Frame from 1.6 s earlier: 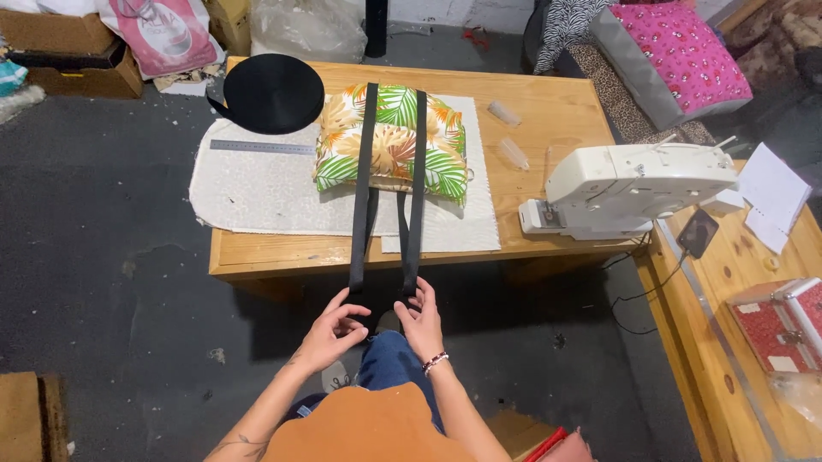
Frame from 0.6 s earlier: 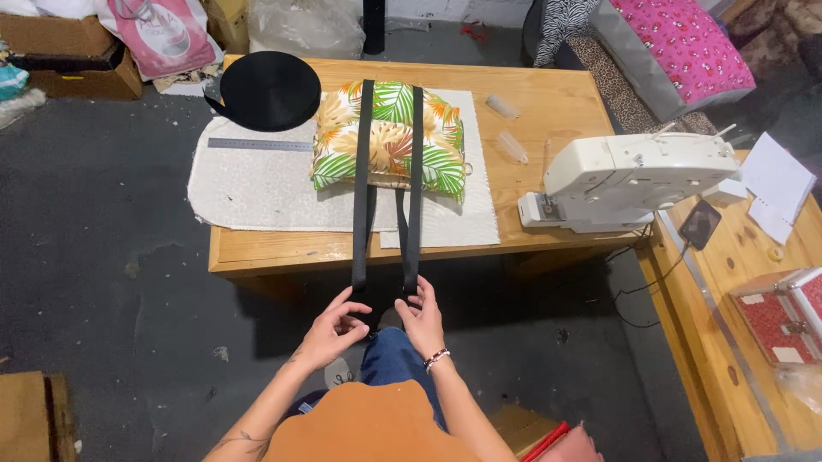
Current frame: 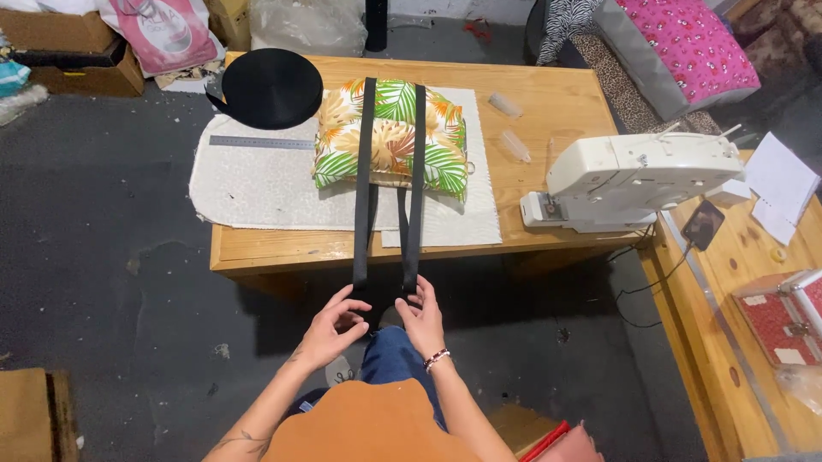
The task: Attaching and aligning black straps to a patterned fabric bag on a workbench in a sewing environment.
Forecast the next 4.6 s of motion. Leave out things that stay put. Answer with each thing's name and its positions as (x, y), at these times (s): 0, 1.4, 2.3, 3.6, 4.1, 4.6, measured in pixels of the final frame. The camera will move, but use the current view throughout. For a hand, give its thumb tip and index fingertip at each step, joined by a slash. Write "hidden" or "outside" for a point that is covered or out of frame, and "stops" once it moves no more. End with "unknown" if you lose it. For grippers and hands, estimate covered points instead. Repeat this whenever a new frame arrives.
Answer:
leaf-patterned padded bag with black straps: (390, 139) (394, 244) (436, 450) (447, 447) (444, 450) (459, 461)
left hand: (366, 328)/(371, 309) (308, 199)/(314, 209) (422, 375)/(429, 346) (469, 415)/(472, 383) (472, 425)/(472, 394) (483, 434)/(483, 403)
right hand: (397, 302)/(417, 278) (475, 249)/(475, 238) (489, 357)/(513, 329) (477, 392)/(487, 374) (475, 404)/(485, 391) (483, 419)/(489, 407)

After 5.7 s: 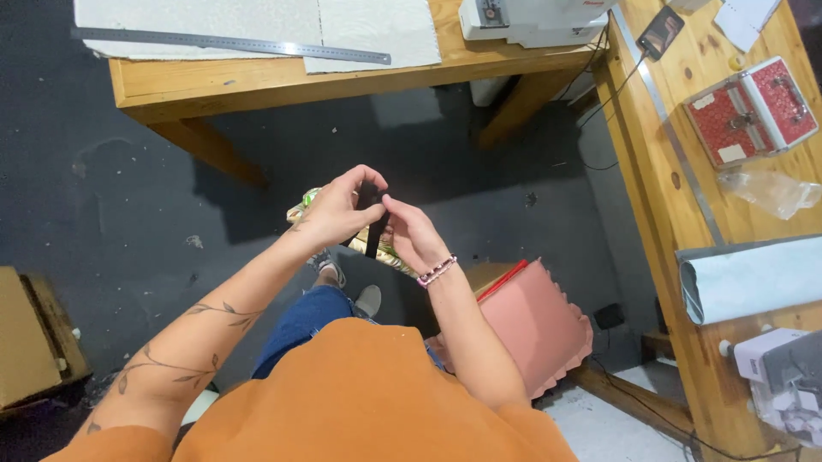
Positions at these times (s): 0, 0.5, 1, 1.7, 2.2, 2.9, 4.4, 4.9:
leaf-patterned padded bag with black straps: (362, 240) (363, 237) (354, 191) outside outside outside outside outside
steel ruler: (231, 44) (231, 44) (231, 44) (231, 44) (231, 44) (231, 44) (257, 72) (384, 148)
left hand: (384, 213)/(386, 189) (371, 213)/(360, 176) (353, 249)/(367, 256) (226, 36)/(280, 30) outside (260, 36)/(289, 49) (205, 74)/(180, 67) (312, 151)/(303, 154)
right hand: (383, 198)/(376, 205) (369, 203)/(367, 203) (367, 143)/(361, 137) outside outside outside (371, 75)/(372, 68) (464, 148)/(459, 142)

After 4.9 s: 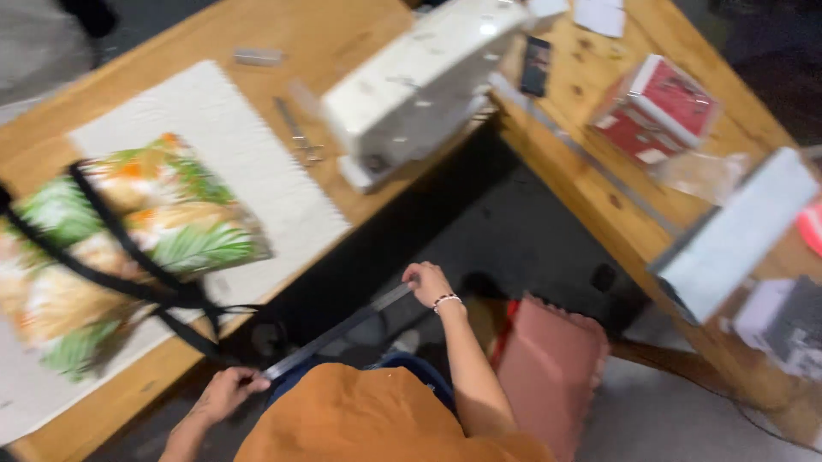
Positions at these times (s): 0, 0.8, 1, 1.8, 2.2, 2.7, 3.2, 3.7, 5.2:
steel ruler: (337, 330) (562, 187) (574, 166) (599, 177) (610, 172) (648, 187) (652, 207) stops
left hand: (269, 384)/(261, 390) (572, 192)/(572, 182) (578, 169)/(578, 159) (585, 173)/(582, 170) (592, 164)/(606, 161) (640, 165)/(655, 165) (557, 89)/(553, 65) (555, 86)/(534, 41) (373, 309)/(355, 296)
right hand: (412, 284)/(404, 281) (620, 228)/(631, 216) (623, 219)/(633, 213) (637, 231)/(655, 224) (645, 237)/(674, 222) (688, 243)/(695, 224) (661, 232)/(659, 224) (533, 116)/(533, 114) (355, 274)/(349, 270)

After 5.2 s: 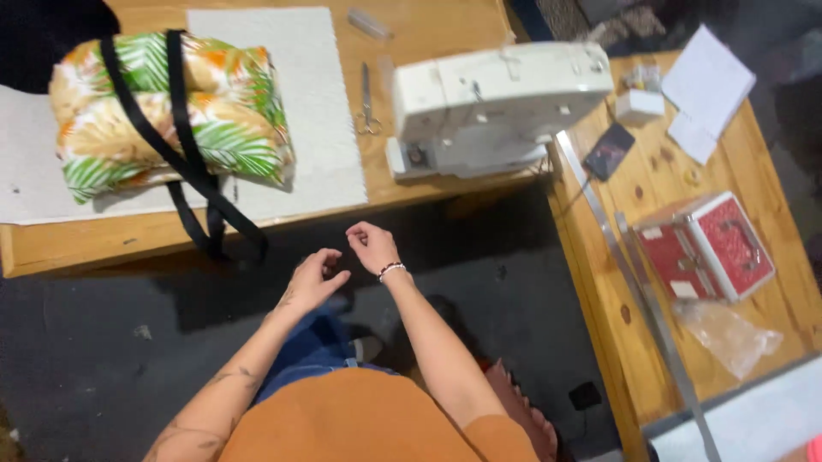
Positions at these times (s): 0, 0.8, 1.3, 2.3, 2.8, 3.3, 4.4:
leaf-patterned padded bag with black straps: (169, 118) (151, 104) (165, 110) (170, 123) stops
white fabric piece with zigzag edge: (306, 109) (292, 76) (287, 13) outside outside outside (508, 50)
roll of black webbing: (45, 36) (45, 36) (45, 36) (45, 36) (45, 36) (45, 36) (61, 44)
left hand: (348, 275)/(339, 257) (285, 131)/(290, 123) (303, 120)/(303, 117) outside outside outside (20, 57)/outside
right hand: (350, 237)/(347, 232) (312, 112)/(342, 119) (320, 1)/outside outside outside outside (93, 25)/(116, 19)

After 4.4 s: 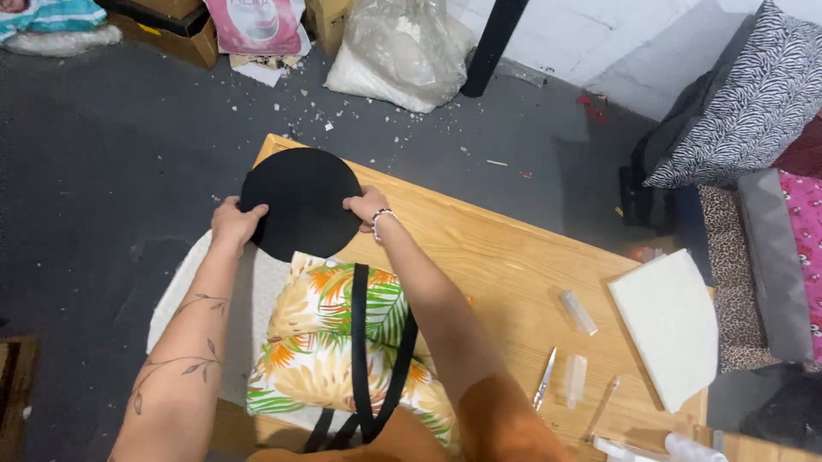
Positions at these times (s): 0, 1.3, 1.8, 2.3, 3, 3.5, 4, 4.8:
leaf-patterned padded bag with black straps: (347, 349) (347, 349) (347, 349) (347, 349) (345, 372) (344, 405) (365, 403) outside
roll of black webbing: (302, 204) (665, 319) stops
white fabric piece with rounded end: (244, 321) (244, 321) (244, 321) (244, 321) (221, 319) (225, 304) (237, 320) outside
left hand: (265, 205)/(237, 198) (655, 301)/(622, 281) (582, 327)/(577, 315) (269, 358)/(263, 347) (304, 349)/(282, 328) (320, 386)/(300, 345) (299, 387)/(264, 347) outside
right hand: (339, 207)/(354, 191) (703, 340)/(699, 340) (600, 302)/(597, 289) (405, 263)/(402, 255) (359, 267)/(360, 268) (334, 262)/(339, 261) (343, 256)/(332, 264) outside

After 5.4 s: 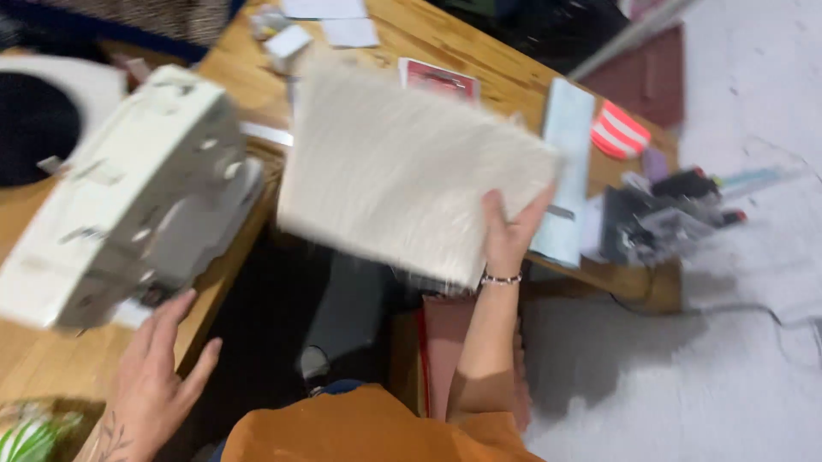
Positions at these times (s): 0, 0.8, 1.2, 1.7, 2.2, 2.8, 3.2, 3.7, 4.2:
leaf-patterned padded bag with black straps: (28, 436) (28, 436) outside outside outside outside stops
white fabric piece with rounded end: (411, 173) (488, 213) hidden hidden hidden hidden hidden hidden hidden
left hand: (214, 345)/(190, 292) (219, 374)/(206, 344) outside outside outside outside outside outside outside
right hand: (492, 193)/(550, 171) (264, 280)/(254, 276) (68, 442)/(29, 433) outside outside (53, 355)/(67, 342) (53, 366)/(61, 356) outside outside

